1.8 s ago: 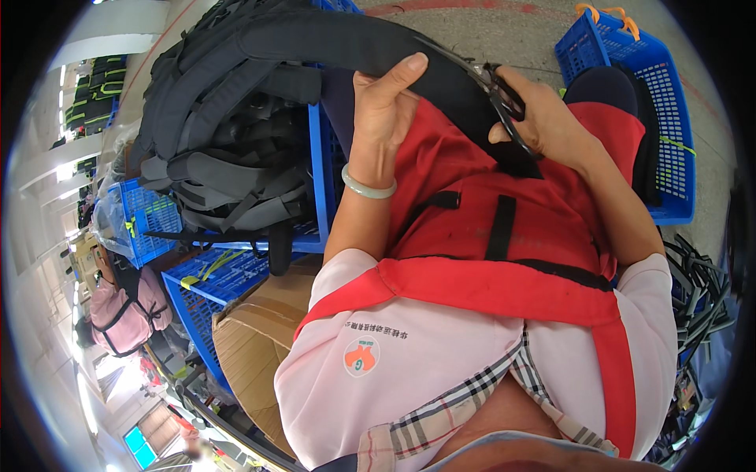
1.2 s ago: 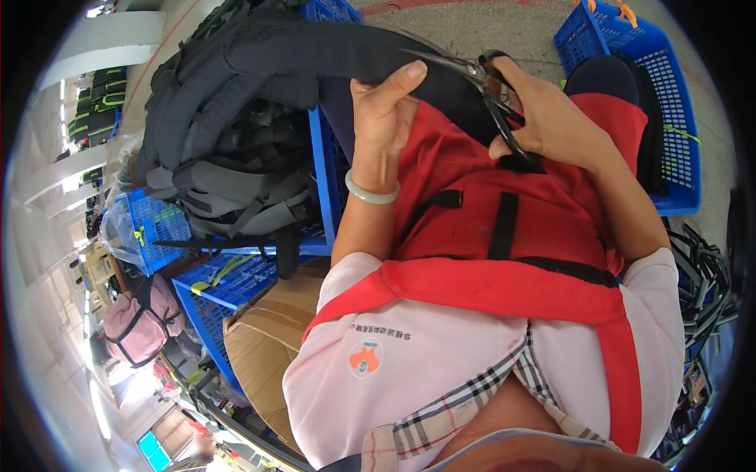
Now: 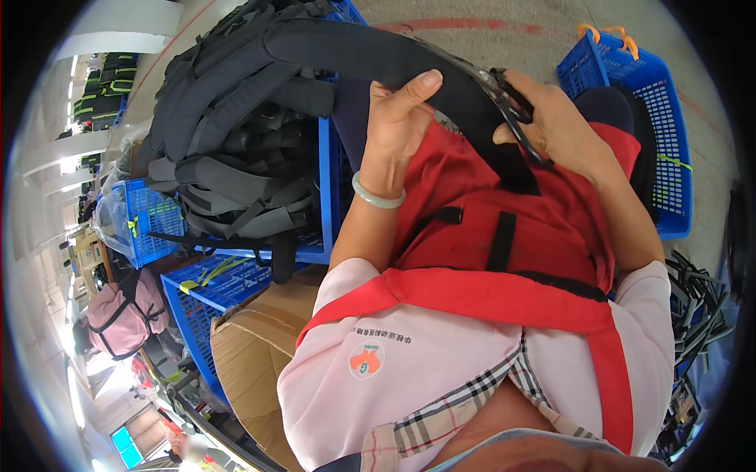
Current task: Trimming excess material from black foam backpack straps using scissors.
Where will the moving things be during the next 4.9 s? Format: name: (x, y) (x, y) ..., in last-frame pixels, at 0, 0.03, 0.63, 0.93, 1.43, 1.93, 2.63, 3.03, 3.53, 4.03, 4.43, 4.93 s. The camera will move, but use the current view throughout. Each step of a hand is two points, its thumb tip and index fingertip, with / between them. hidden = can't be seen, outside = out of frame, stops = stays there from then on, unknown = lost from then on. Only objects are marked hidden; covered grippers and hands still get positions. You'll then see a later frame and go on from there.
black-handled metal scissors: (499, 92) (498, 88) (512, 72) (512, 71) (566, 40) (558, 62) (576, 137) (579, 152) (592, 162) (618, 188) (632, 198) (633, 193)
black curved foam backpack strap: (404, 61) (404, 59) (422, 30) (420, 25) (476, 48) (500, 75) (520, 109) (528, 118) (538, 124) (564, 160) (573, 179) (578, 195)
left hand: (434, 80)/(426, 57) (434, 79)/(426, 56) (453, 50)/(440, 26) (454, 46)/(441, 21) (510, 97)/(508, 79) (510, 81)/(509, 65) (530, 120)/(531, 102) (536, 131)/(540, 114) (549, 138)/(552, 123) (575, 179)/(577, 170) (585, 200)/(588, 191) (588, 214)/(587, 206)
right hand: (490, 134)/(505, 95) (490, 133)/(505, 96) (505, 117)/(516, 77) (505, 114)/(515, 85) (527, 57)/(541, 45) (521, 74)/(529, 73) (569, 193)/(585, 146) (572, 208)/(586, 159) (581, 206)/(597, 177) (609, 226)/(626, 199) (629, 241)/(646, 202) (646, 224)/(652, 177)

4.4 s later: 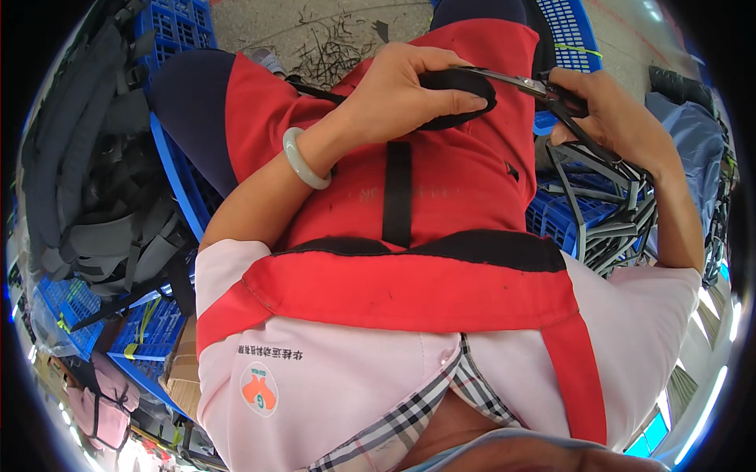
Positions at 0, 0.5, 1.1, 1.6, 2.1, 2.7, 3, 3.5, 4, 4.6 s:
black-handled metal scissors: (543, 91) (544, 85) (545, 44) (490, 37) (429, 57) (422, 62) (418, 62) (407, 63) (390, 55) (389, 57)
black curved foam backpack strap: (455, 84) (467, 100) (418, 83) outside outside (269, 9) (269, 8) (262, 15) (272, 10) (274, 12)
left hand: (479, 106)/(480, 93) (486, 121)/(484, 111) (421, 56)/(416, 35) (368, 3)/outside (350, 32)/(341, 8) (345, 37)/(334, 15) (353, 50)/(343, 26) (345, 58)/(334, 32) (330, 43)/(322, 23) (291, 25)/(295, 8)
right hand: (551, 142)/(563, 94) (570, 120)/(567, 64) (568, 88)/(580, 40) (479, 75)/(504, 40) (428, 137)/(441, 58) (420, 130)/(435, 73) (415, 141)/(432, 70) (402, 113)/(427, 85) (378, 123)/(406, 65) (390, 96)/(404, 72)

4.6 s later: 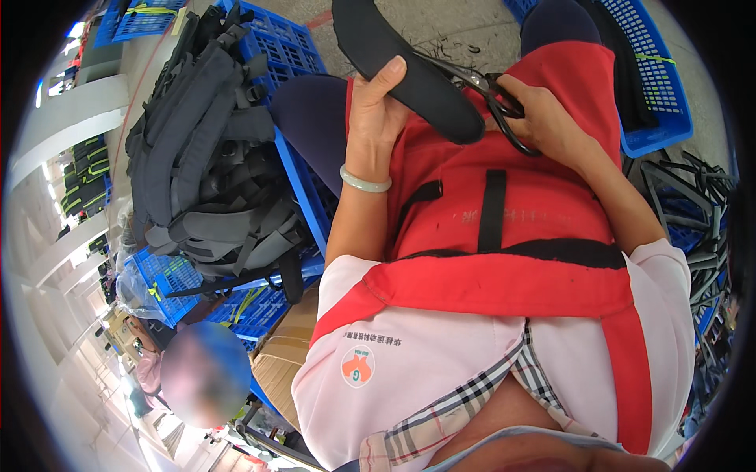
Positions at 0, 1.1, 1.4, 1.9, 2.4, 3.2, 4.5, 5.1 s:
black-handled metal scissors: (486, 86) (476, 77) (469, 69) (462, 71) (465, 94) (466, 74) (454, 73) (448, 75)
black curved foam backpack strap: (380, 50) (387, 50) (381, 48) (384, 50) (376, 57) (396, 76) stops
left hand: (398, 61)/(397, 44) (404, 59)/(401, 43) (418, 62)/(412, 49) (418, 63)/(413, 52) (362, 65)/(374, 74) (396, 69)/(384, 53) (379, 65)/(373, 55) (387, 70)/(382, 61)
right hand: (491, 123)/(501, 100) (486, 113)/(487, 85) (477, 112)/(480, 69) (475, 109)/(480, 82) (489, 99)/(480, 83) (491, 114)/(479, 66) (465, 106)/(463, 72) (457, 102)/(459, 80)

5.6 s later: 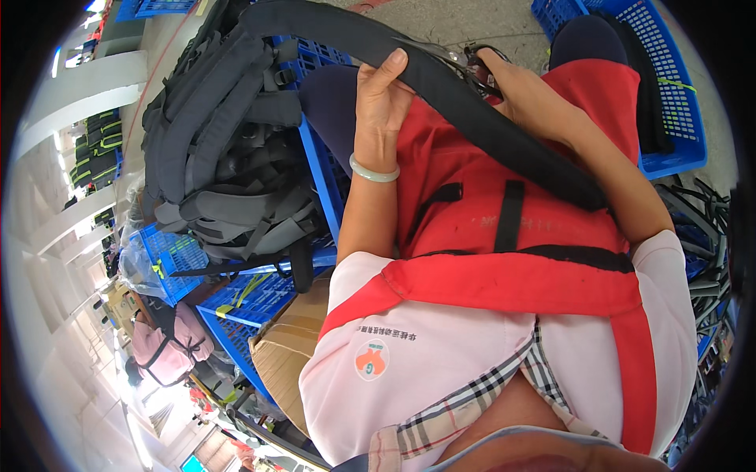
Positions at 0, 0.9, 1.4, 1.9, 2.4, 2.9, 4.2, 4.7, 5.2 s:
black-handled metal scissors: (464, 63) (460, 56) (465, 66) (448, 49) (455, 58) (453, 54) (424, 32) (432, 46) (495, 81)
black curved foam backpack strap: (425, 73) (428, 75) (431, 76) (430, 74) (436, 78) (437, 80) (441, 87) (450, 95) (461, 97)
left hand: (397, 55)/(399, 45) (403, 53)/(394, 40) (401, 53)/(396, 43) (387, 40)/(371, 23) (388, 43)/(375, 29) (393, 47)/(378, 31) (355, 36)/(356, 23) (363, 39)/(366, 26) (418, 70)/(412, 56)
right hand: (480, 99)/(480, 65) (476, 98)/(469, 56) (472, 85)/(471, 65) (464, 88)/(460, 46) (466, 79)/(455, 47) (468, 78)/(462, 59) (445, 54)/(438, 32) (439, 66)/(443, 55) (513, 107)/(501, 67)

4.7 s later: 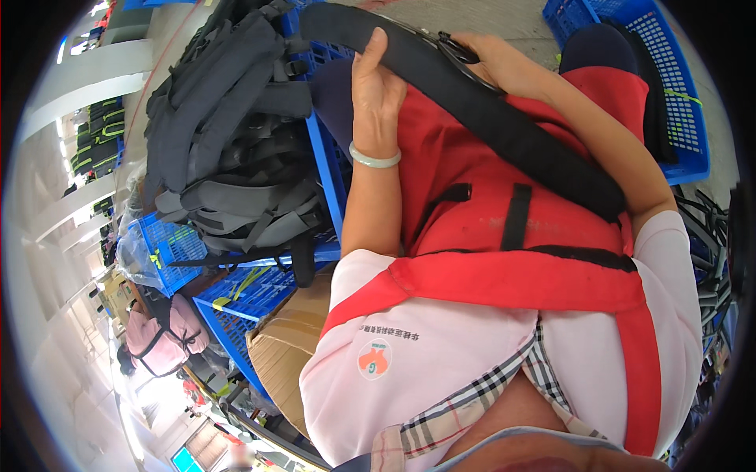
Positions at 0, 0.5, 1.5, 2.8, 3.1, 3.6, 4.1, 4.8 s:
black-handled metal scissors: (444, 45) (505, 82) (497, 81) (532, 32) (559, 19) (646, 108) (642, 85) (599, 3)
black curved foam backpack strap: (461, 94) (472, 97) (474, 96) (489, 78) (540, 48) (642, 77) (635, 65) hidden
left hand: (377, 34)/(380, 22) (430, 67)/(425, 53) (440, 69)/(433, 53) (457, 38)/(455, 24) outside (488, 52)/(493, 44) (489, 61)/(490, 53) (248, 187)/(219, 214)
right hand: (450, 65)/(455, 54) (522, 109)/(512, 69) (509, 107)/(501, 78) (522, 59)/(531, 53) (547, 33)/(551, 49) (643, 89)/(641, 89) (634, 79)/(628, 83) (597, 15)/(607, 7)

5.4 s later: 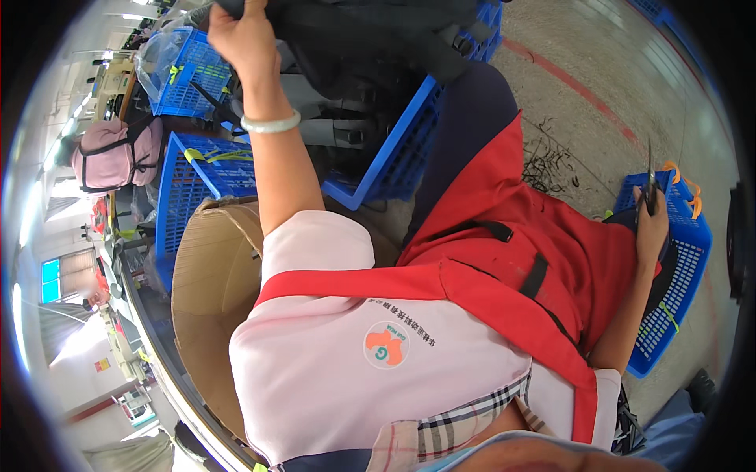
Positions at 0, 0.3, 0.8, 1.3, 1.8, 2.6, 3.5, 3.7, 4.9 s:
black-handled metal scissors: (651, 186) (632, 184) (540, 167) (582, 186) (591, 178) (594, 178) (566, 218) (563, 215) (561, 211)
black curved foam backpack strap with webbing: (325, 21) (322, 14) (449, 64) (495, 101) (523, 108) (514, 94) stops
left hand: outside outside outside (462, 55)/(503, 58) (531, 146)/(533, 131) (551, 175)/(553, 157) (540, 174)/(542, 160) (540, 174)/(544, 159) (540, 189)/(545, 172)
right hand: (642, 193)/(649, 189) (622, 193)/(628, 192) (517, 185)/(520, 185) (554, 192)/(565, 192) (563, 183)/(571, 187) (569, 177)/(573, 179) (546, 261)/(569, 224) (542, 259)/(562, 228) (541, 243)/(563, 220)

